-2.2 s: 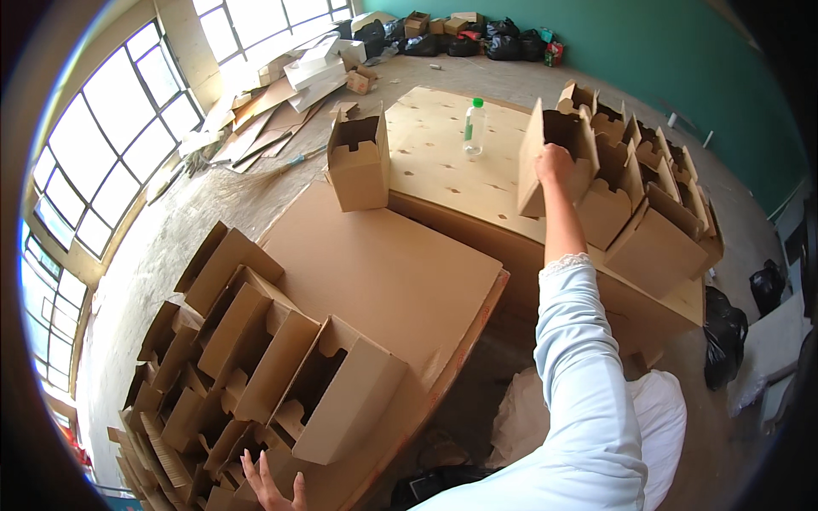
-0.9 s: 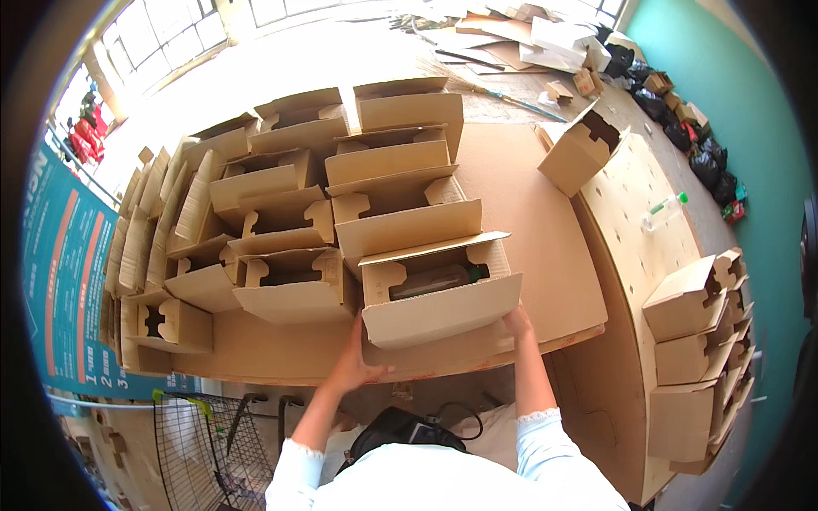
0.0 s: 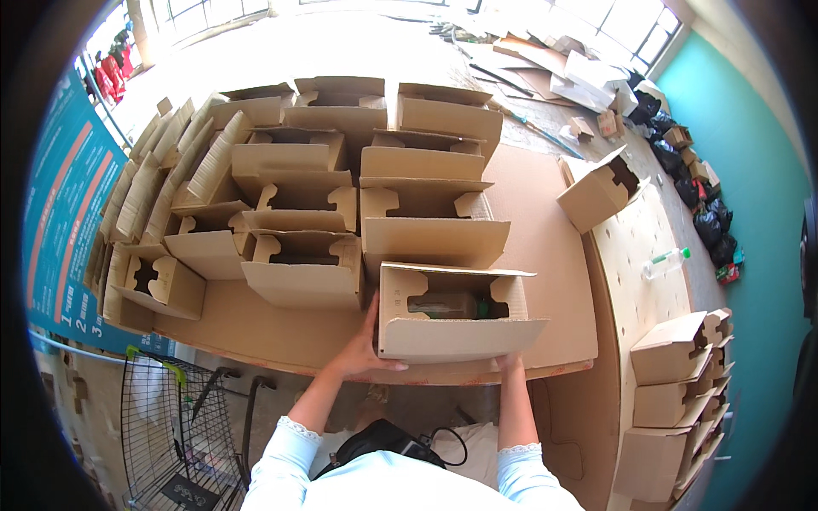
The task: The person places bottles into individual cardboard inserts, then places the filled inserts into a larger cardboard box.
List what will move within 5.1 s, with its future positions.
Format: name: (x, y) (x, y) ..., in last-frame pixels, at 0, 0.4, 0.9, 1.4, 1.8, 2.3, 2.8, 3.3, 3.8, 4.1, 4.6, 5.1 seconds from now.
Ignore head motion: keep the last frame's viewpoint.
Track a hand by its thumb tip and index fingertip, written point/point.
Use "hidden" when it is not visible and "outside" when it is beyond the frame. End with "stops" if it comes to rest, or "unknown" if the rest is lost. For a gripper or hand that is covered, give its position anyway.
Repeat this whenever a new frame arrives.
open cardboard box: (456, 316) (462, 358) (220, 380) (144, 440) (160, 436) (133, 431) (160, 379) (674, 287) (671, 315) (658, 307) (656, 299) (656, 299)
left hand: (405, 369)/(377, 294) (388, 414)/(359, 320) (210, 472)/(162, 402) (159, 475)/(183, 466) (163, 458)/(194, 462) (153, 469)/(176, 464) (149, 408)/(143, 374) (384, 376)/(382, 305) (381, 395)/(383, 347) (383, 393)/(387, 345) (383, 317)/(361, 288) (397, 306)/(367, 273)
right hand: (503, 322)/(495, 318) (504, 350)/(494, 344) (311, 354)/(311, 346) (148, 415)/(176, 407) (149, 395)/(183, 401) (142, 412)/(166, 398) (254, 444)/(249, 379) (608, 356)/(663, 363) (626, 319)/(656, 352) (609, 318)/(631, 352) (576, 268)/(562, 265) (479, 233)/(469, 232)

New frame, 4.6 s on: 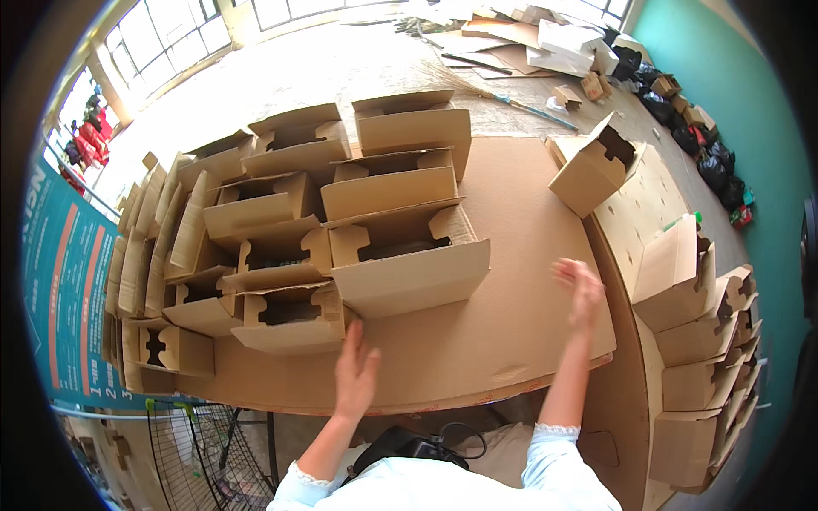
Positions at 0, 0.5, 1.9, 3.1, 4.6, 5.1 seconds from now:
open cardboard box: (406, 262) (423, 253) (486, 327) (231, 459) (172, 494) (178, 466)
left hand: (383, 352)/(359, 323) (402, 332)/(365, 303) (399, 317)/(406, 302) (219, 493)/(223, 479) outside (172, 482)/(168, 451)
right hand: (586, 264)/(571, 262) (479, 238)/(471, 237) (542, 333)/(528, 326) (244, 406)/(262, 381) (176, 490)/(207, 492) (248, 503)/(216, 438)

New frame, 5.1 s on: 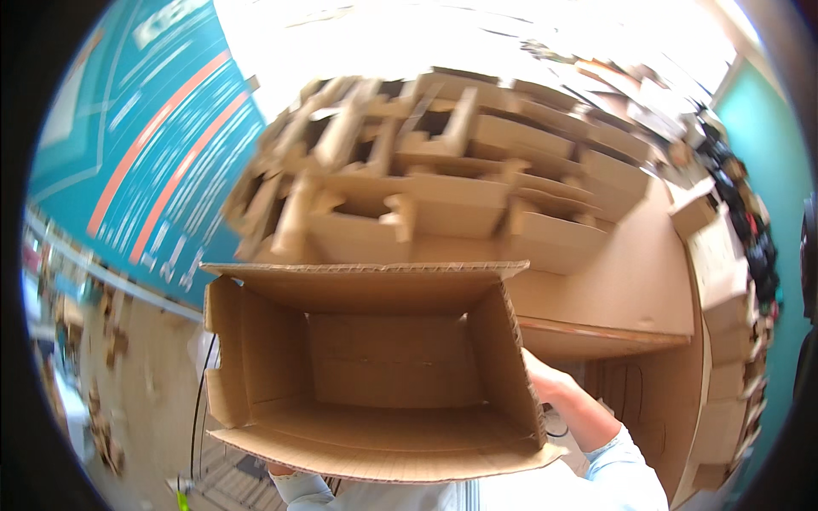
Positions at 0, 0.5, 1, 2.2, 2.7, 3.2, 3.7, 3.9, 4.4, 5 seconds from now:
open cardboard box: (377, 370) (700, 278) (742, 271) (718, 254) stops
open cardboard box: (556, 233) (556, 233) (556, 233) (556, 233) (541, 241) (573, 277) (566, 298) (511, 317) (270, 400) (270, 423)
left hand: (295, 407)/(295, 362) (632, 269)/(624, 236) (624, 309)/(622, 276) (493, 316)/(498, 315) (486, 243)/(484, 236) (531, 272)/(524, 255) (511, 302)/(505, 283) (441, 347)/(439, 327) (274, 441)/(287, 424) (264, 441)/(287, 436)
right hand: (480, 414)/(477, 323) (667, 368)/(688, 324) (718, 289)/(736, 311) (672, 258)/(664, 258) (566, 241)/(558, 243) (594, 291)/(595, 295) (593, 297)/(582, 295) (562, 285)/(542, 283) (321, 389)/(314, 349) (275, 387)/(314, 395)

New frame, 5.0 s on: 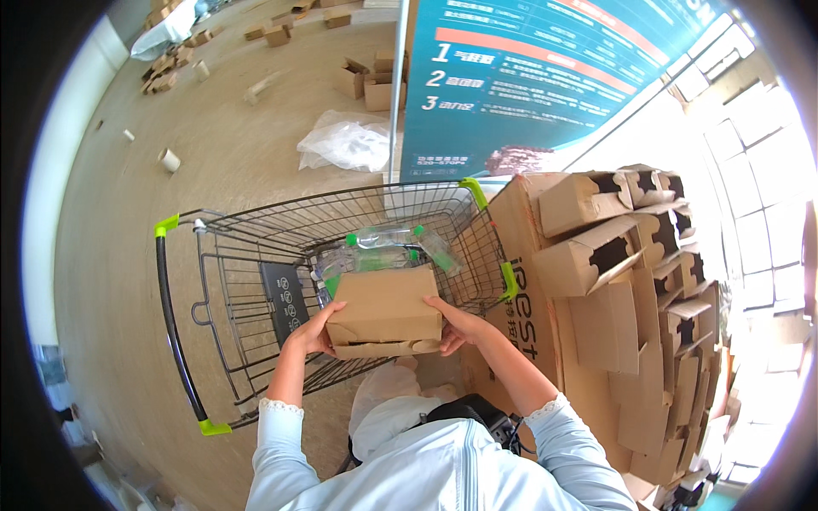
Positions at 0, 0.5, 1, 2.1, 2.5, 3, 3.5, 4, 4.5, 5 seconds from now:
open cardboard box: (385, 313) (552, 345) outside outside outside stops
open cardboard box: (659, 453) (659, 453) (659, 453) (659, 453) (659, 453) (649, 443) (649, 444) (609, 476) (600, 494) (597, 501)
left hand: (344, 302)/(354, 312) (452, 335)/(469, 299) (602, 502)/(625, 484) (573, 486)/(592, 481) (591, 468)/(602, 458) (615, 449)/(626, 432) (622, 435)/(638, 416) (616, 429)/(617, 427) (613, 451)/(612, 446) (610, 459)/(604, 456)
right hand: (426, 296)/(424, 325) (538, 433)/(576, 385) outside outside outside (639, 465)/(640, 456) (633, 462)/(631, 453) (579, 501)/(578, 492) (580, 506)/(579, 497) outside/(573, 502)

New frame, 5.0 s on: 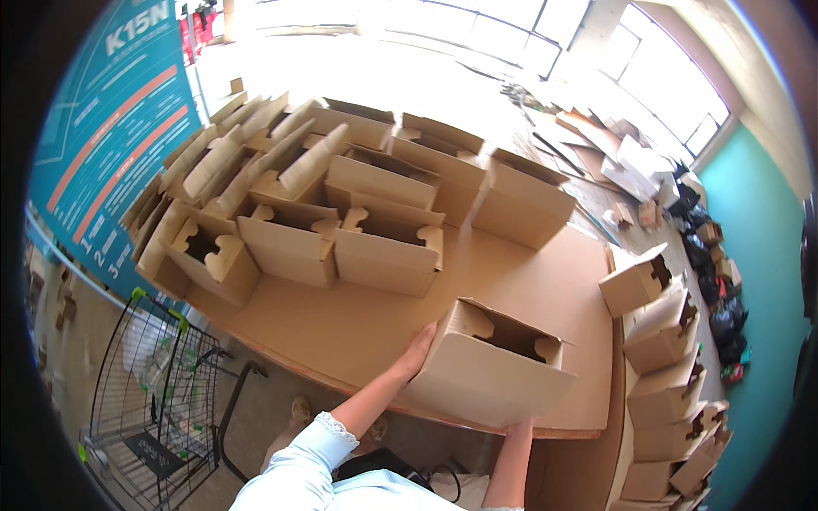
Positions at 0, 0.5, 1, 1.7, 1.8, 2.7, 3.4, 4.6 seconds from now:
open cardboard box: (492, 368) (308, 379) (134, 380) (137, 392) (139, 392) (104, 321) (578, 387) (605, 355)
left hand: (431, 324)/(441, 325) (233, 359)/(255, 348) (135, 405)/(148, 401) (145, 420)/(170, 424) (145, 421)/(175, 430) (105, 382)/(113, 368) (410, 391)/(421, 357) (249, 343)/(253, 340)
right hand: (531, 386)/(518, 379) (406, 385)/(395, 373) (154, 349)/(172, 346) (147, 371)/(181, 379) (151, 366)/(185, 382) (148, 401)/(163, 323) (513, 445)/(568, 440) (410, 369)/(406, 364)

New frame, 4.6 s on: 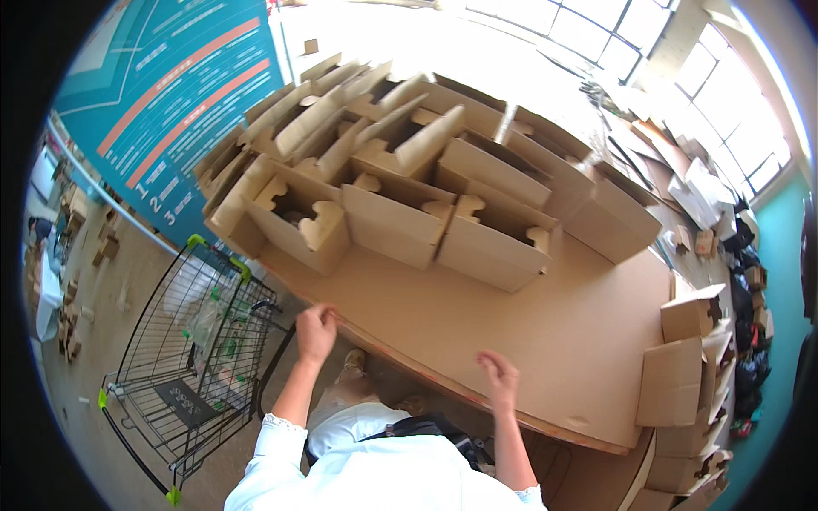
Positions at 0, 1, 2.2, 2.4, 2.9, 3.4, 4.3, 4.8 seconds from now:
open cardboard box: (298, 217) (324, 240) (323, 316) (212, 337) (150, 341) (172, 376) (160, 291) (511, 377)
left hand: (331, 312)/(335, 309) (288, 282)/(286, 264) (281, 342)/(291, 329) (227, 367)/(239, 354) (165, 376)/(180, 373) (179, 397)/(203, 407) (177, 356)/(179, 336) (372, 326)/(390, 288)
right hand: (491, 359)/(487, 354) (401, 268)/(403, 265) (413, 316)/(403, 315) (281, 364)/(293, 294) (186, 334)/(213, 335) (197, 355)/(228, 368) (210, 359)/(221, 293) (453, 420)/(535, 387)

